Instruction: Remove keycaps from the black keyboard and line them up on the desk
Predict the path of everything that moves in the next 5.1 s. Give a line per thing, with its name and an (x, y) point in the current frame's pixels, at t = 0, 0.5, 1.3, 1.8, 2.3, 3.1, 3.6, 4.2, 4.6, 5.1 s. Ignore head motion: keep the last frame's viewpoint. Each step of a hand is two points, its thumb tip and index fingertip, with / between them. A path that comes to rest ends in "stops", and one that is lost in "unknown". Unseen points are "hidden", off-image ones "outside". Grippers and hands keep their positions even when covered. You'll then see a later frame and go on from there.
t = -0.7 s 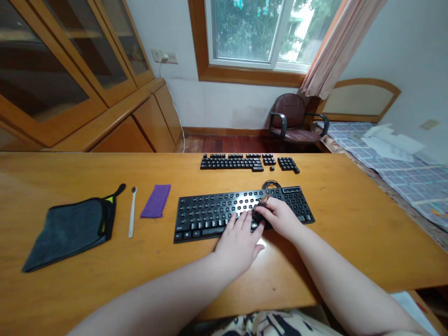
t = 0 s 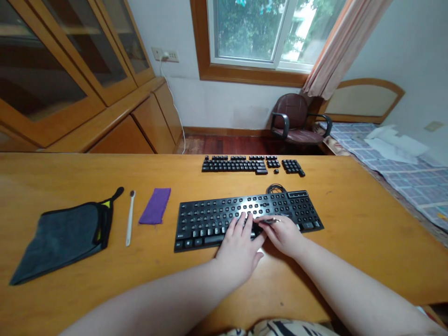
wire keycap puller: (267, 221) (276, 209) (282, 220) (281, 223) (280, 230) (279, 233) (283, 239) (274, 237) (294, 209) (256, 169)
black keycap: hidden (261, 224) (250, 228) (251, 228) (250, 230) (254, 224) (257, 228) (256, 227) (273, 202) (252, 174)
left hand: (264, 254)/(266, 231) (266, 259)/(268, 228) (257, 232)/(258, 224) (257, 233)/(258, 224) (257, 234)/(259, 227) (253, 229)/(256, 218) (251, 230)/(255, 225) (257, 234)/(259, 216) (248, 225)/(252, 217) (250, 228)/(258, 224)
right hand: (262, 225)/(254, 222) (267, 215)/(261, 216) (274, 223)/(267, 220) (274, 226)/(267, 223) (272, 231)/(265, 229) (268, 235)/(261, 231) (270, 239)/(265, 235) (262, 240)/(255, 227) (272, 205)/(271, 198) (253, 178)/(253, 174)

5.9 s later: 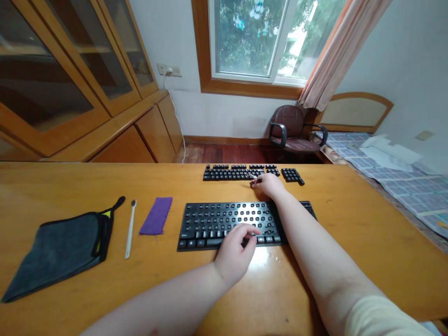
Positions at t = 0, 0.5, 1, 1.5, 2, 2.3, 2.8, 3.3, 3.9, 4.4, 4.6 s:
wire keycap puller: (257, 179) (257, 179) (257, 175) (257, 176) (280, 163) (288, 184) (254, 218) (258, 231) (268, 227) (275, 199) (272, 203)
left hand: (253, 238)/(260, 235) (253, 238)/(260, 235) (253, 239)/(260, 235) (253, 240)/(261, 236) (263, 254)/(265, 233) (265, 261)/(265, 233) (265, 263)/(267, 232) (265, 263)/(261, 234) (266, 263)/(262, 233) (251, 236)/(251, 224) (249, 231)/(243, 209)
right hand: (253, 186)/(254, 184) (253, 184)/(255, 184) (256, 182)/(256, 181) (256, 182)/(255, 181) (277, 158)/(267, 164) (291, 179)/(275, 184) (248, 223)/(249, 226) (247, 247)/(250, 240) (252, 224)/(262, 235) (267, 195)/(265, 212) (261, 202)/(260, 217)

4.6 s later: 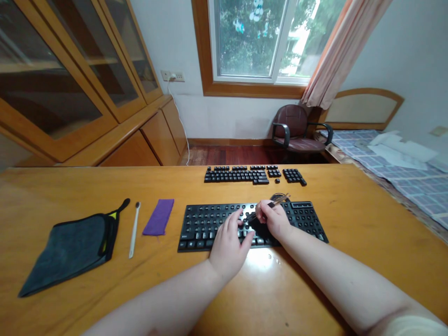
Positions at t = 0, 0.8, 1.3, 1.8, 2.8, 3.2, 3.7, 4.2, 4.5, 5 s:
wire keycap puller: (272, 204) (265, 224) (264, 222) (265, 223) (257, 225) (259, 220) (258, 222) (260, 218) (269, 191) (250, 183)
black keycap: (250, 218) (241, 227) (238, 225) (243, 224) (245, 222) (245, 218) (242, 219) (245, 215) (252, 188) (245, 187)
left hand: (248, 232)/(243, 211) (246, 229)/(248, 223) (245, 227)/(245, 219) (244, 226)/(243, 219) (241, 221)/(239, 214) (239, 222)/(239, 212) (239, 221)/(244, 213) (239, 223)/(238, 214) (276, 292)/(282, 294) (273, 277)/(279, 279)
right hand: (260, 203)/(260, 219) (253, 228)/(250, 231) (255, 225)/(250, 229) (256, 227)/(253, 230) (245, 229)/(242, 220) (246, 224)/(245, 215) (246, 224)/(243, 215) (247, 220)/(246, 213) (254, 191)/(255, 186) (246, 191)/(246, 187)

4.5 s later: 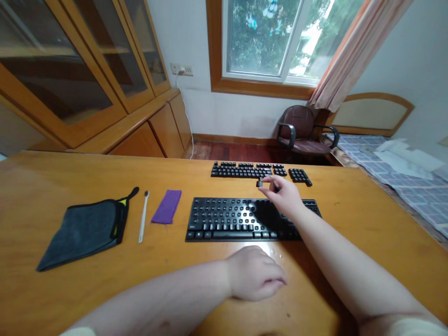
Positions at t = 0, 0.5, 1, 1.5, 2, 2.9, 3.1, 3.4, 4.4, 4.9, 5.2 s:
black keyboard: (256, 219) (256, 219) (256, 219) (256, 219) (256, 219) (258, 222) (269, 223) (274, 223) stops
wire keycap puller: (276, 188) (255, 180) (256, 180) (261, 174) (261, 174) (255, 209) (268, 206) (287, 216) (272, 216) (270, 225) (266, 223)
black keycap: (260, 184) (251, 184) (252, 183) (256, 180) stops
left hand: (279, 284)/(284, 287) (277, 270)/(282, 272) (275, 267)/(281, 270) (275, 266)/(282, 269) (275, 266)/(282, 269) (276, 270)/(281, 269) (273, 258)/(277, 239) (273, 266)/(273, 233) (274, 268)/(274, 234) (274, 268)/(274, 235) (272, 264)/(272, 234)
right hand: (261, 187)/(262, 183) (252, 187)/(252, 184) (253, 185)/(253, 181) (258, 181)/(258, 177) (258, 181)/(259, 179) (251, 214)/(246, 200) (262, 210)/(260, 200) (298, 202)/(279, 207) (263, 216)/(263, 223) (261, 226)/(263, 231) (258, 222)/(262, 227)

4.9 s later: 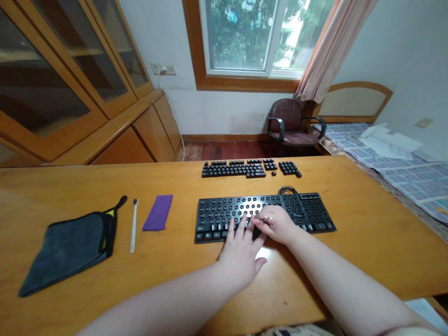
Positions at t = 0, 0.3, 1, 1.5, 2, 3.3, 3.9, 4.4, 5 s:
wire keycap puller: (263, 219) (260, 218) (275, 218) (277, 211) (270, 214) (270, 221) (271, 218) (272, 204) (244, 170)
black keycap: hidden hidden hidden (257, 221) (243, 224) (251, 218) (255, 208) (257, 198) (240, 176)
left hand: (270, 260)/(268, 229) (268, 257)/(266, 228) (267, 257)/(267, 226) (257, 235)/(256, 215) (252, 225)/(253, 218) (248, 218)/(249, 213) (245, 214)/(244, 206) (246, 217)/(247, 209) (251, 223)/(255, 219)
right hand: (254, 221)/(257, 226) (251, 218)/(255, 222) (263, 211)/(263, 222) (263, 208)/(262, 219) (256, 215)/(257, 220) (255, 225)/(253, 224) (261, 214)/(253, 211) (257, 202)/(257, 196) (244, 178)/(243, 175)

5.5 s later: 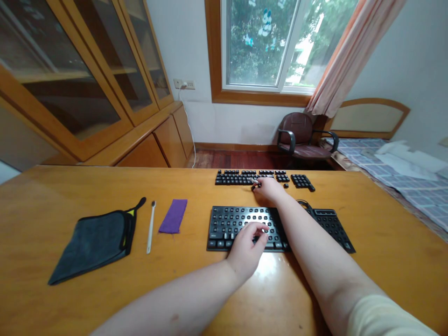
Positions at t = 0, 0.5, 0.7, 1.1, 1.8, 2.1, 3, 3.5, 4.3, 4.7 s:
wire keycap puller: (256, 183) (259, 182) (259, 181) (258, 182) (260, 181) (260, 181) (269, 171) (284, 169) (277, 223) (269, 225)
left hand: (265, 234)/(270, 230) (265, 235)/(270, 230) (265, 236)/(270, 231) (264, 235)/(270, 230) (265, 239)/(272, 234) (265, 239)/(272, 234) (272, 251)/(280, 244) (280, 269)/(280, 240) (280, 273)/(281, 244) (281, 273)/(283, 244)
right hand: (256, 190)/(255, 186) (259, 187)/(258, 185) (258, 187)/(258, 185) (258, 187)/(258, 185) (257, 185)/(257, 182) (260, 187)/(258, 185) (263, 169)/(263, 173) (280, 169)/(272, 176) (272, 218)/(271, 229) (265, 227)/(269, 235)

